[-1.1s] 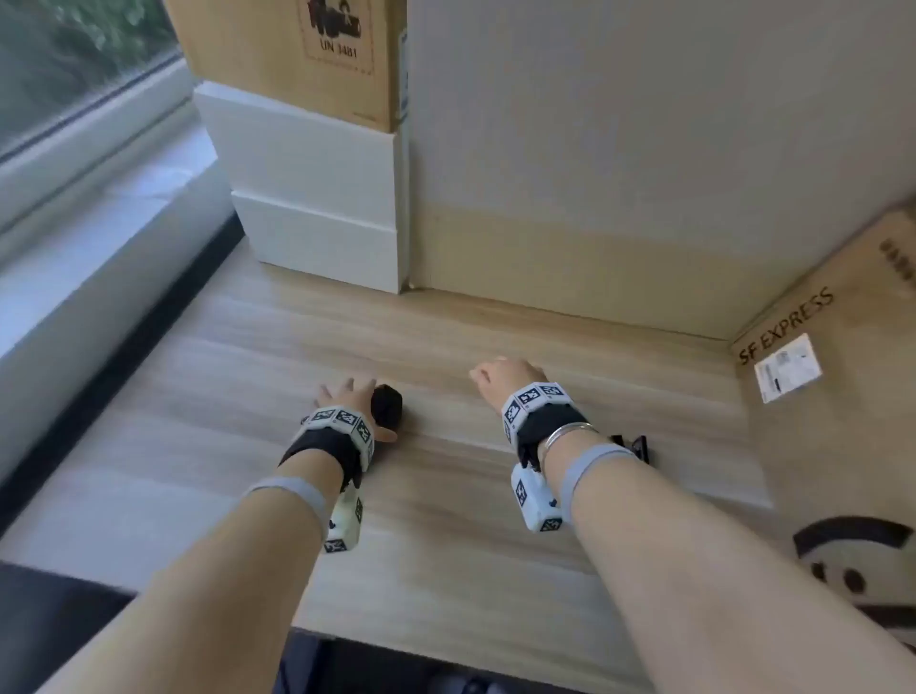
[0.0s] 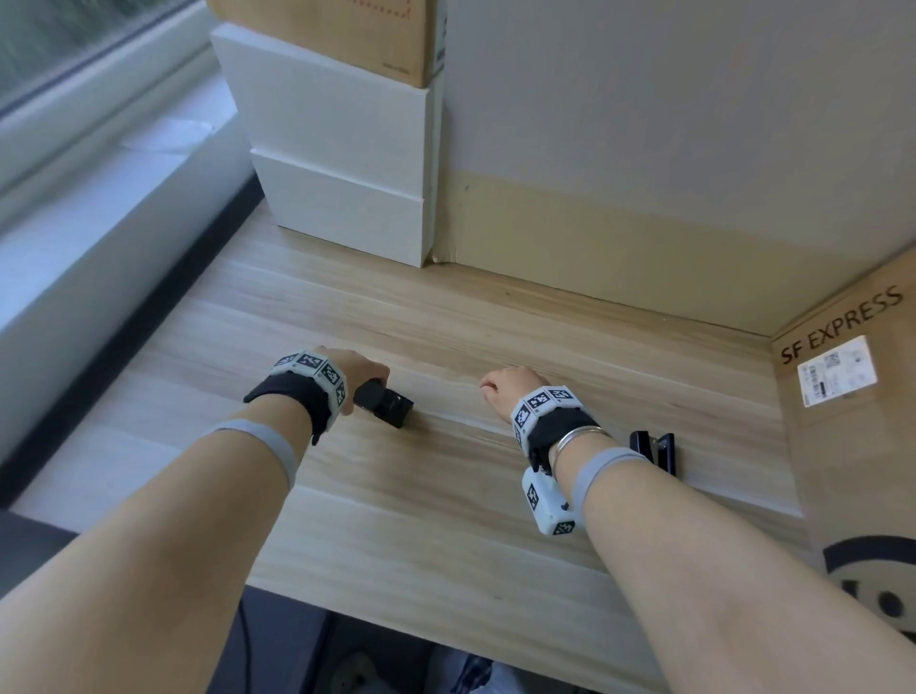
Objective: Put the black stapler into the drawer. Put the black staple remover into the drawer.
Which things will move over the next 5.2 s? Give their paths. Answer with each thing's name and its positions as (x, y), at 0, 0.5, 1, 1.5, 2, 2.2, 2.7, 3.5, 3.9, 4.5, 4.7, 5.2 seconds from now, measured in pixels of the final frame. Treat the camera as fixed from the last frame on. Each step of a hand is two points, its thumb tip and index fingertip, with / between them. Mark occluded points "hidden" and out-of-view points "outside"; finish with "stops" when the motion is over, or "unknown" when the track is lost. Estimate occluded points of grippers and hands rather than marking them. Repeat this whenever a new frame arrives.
black stapler: (382, 402) (357, 401) (360, 380) (219, 433) (2, 645) (51, 677) (162, 643) (152, 633) (133, 664) stops
black staple remover: (654, 454) (654, 454) (654, 454) (654, 454) (654, 454) (654, 454) (654, 454) (654, 454) (654, 454) (654, 454) (641, 449) (607, 428)
left hand: (341, 404)/(369, 390) (343, 387)/(378, 363) (357, 397)/(341, 326) (234, 447)/(176, 356) (42, 650)/outside outside/(32, 644) (162, 677)/(141, 636) (161, 646)/(141, 609) (120, 553)/(136, 545) (402, 420)/(409, 416) (451, 422)/(459, 417) (478, 420)/(480, 418)
right hand: (489, 381)/(485, 389) (479, 390)/(477, 395) (474, 407)/(473, 416) (384, 432)/(382, 423) (270, 492)/(273, 450) (244, 502)/(265, 450) (244, 499)/(265, 448) (238, 503)/(261, 450) (274, 490)/(284, 443) (584, 461)/(592, 421) (639, 475)/(667, 439) (605, 460)/(636, 444)

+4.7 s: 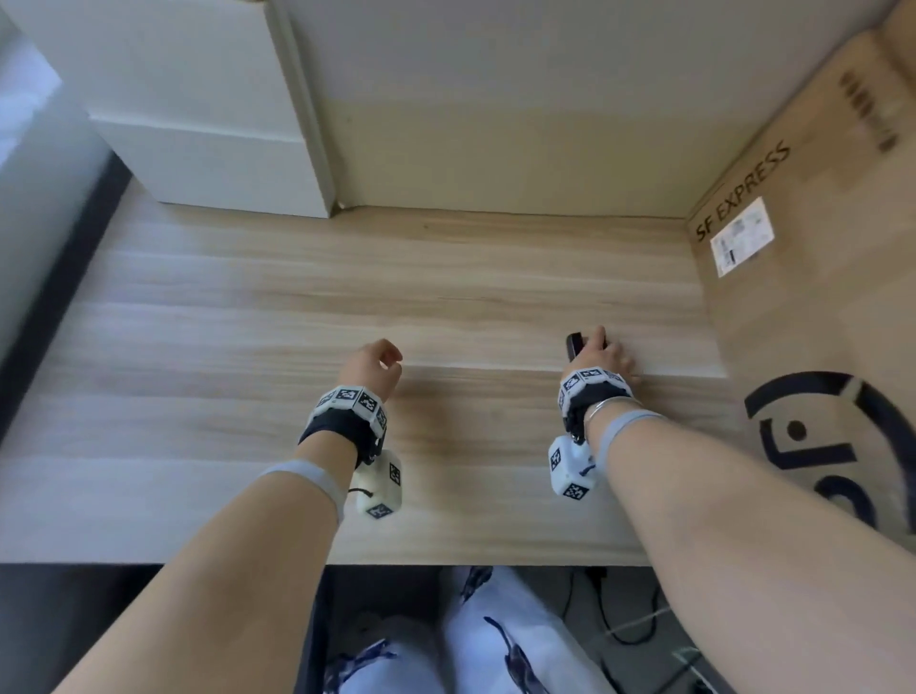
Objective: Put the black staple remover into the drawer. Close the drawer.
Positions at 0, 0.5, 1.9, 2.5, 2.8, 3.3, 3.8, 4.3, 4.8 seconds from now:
black staple remover: (580, 351) (544, 338) (154, 666) (258, 608) (263, 608) (250, 636) (250, 636) (250, 636) hidden
gray drawer with wooden front: (296, 635) (296, 635) (296, 635) (296, 635) (296, 635) (296, 635) (265, 635) (263, 574) (262, 540)
left hand: (388, 366)/(397, 360) (415, 358)/(418, 356) (161, 655)/(151, 641) (263, 633)/(244, 607) (271, 628)/(252, 611) outside outside (173, 664)/outside (218, 552)/(209, 573)
right hand: (576, 374)/(597, 334) (544, 367)/(570, 346) (298, 460)/(297, 414) (299, 463)/(297, 416) (297, 465)/(296, 417) (295, 467)/(295, 419) (298, 465)/(298, 417) (296, 467)/(297, 419) (292, 470)/(295, 421)

